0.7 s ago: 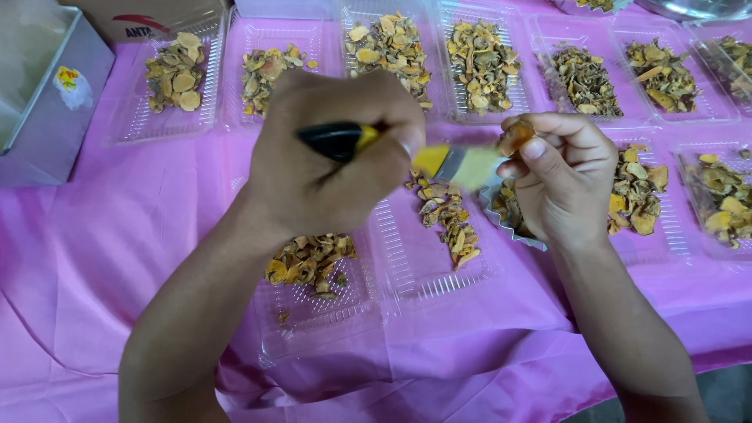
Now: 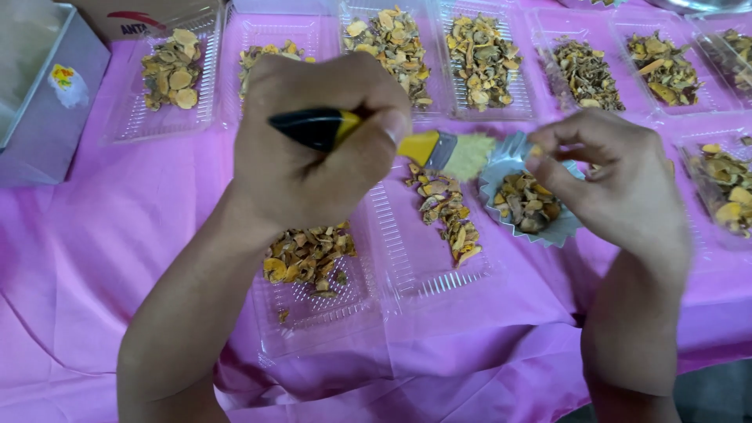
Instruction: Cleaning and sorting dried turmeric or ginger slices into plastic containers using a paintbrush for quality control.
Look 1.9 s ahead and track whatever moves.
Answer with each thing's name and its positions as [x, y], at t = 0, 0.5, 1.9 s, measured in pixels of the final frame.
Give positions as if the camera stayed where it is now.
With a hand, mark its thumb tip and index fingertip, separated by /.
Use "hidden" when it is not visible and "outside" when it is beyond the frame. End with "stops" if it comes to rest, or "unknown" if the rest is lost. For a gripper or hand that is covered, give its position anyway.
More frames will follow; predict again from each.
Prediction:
yellow and black paintbrush: [385, 141] [352, 126] [405, 167]
left hand: [384, 122]/[385, 152] [362, 96]/[369, 119] [418, 152]/[394, 165]
right hand: [529, 157]/[529, 150] [445, 187]/[436, 164] [454, 183]/[457, 183]

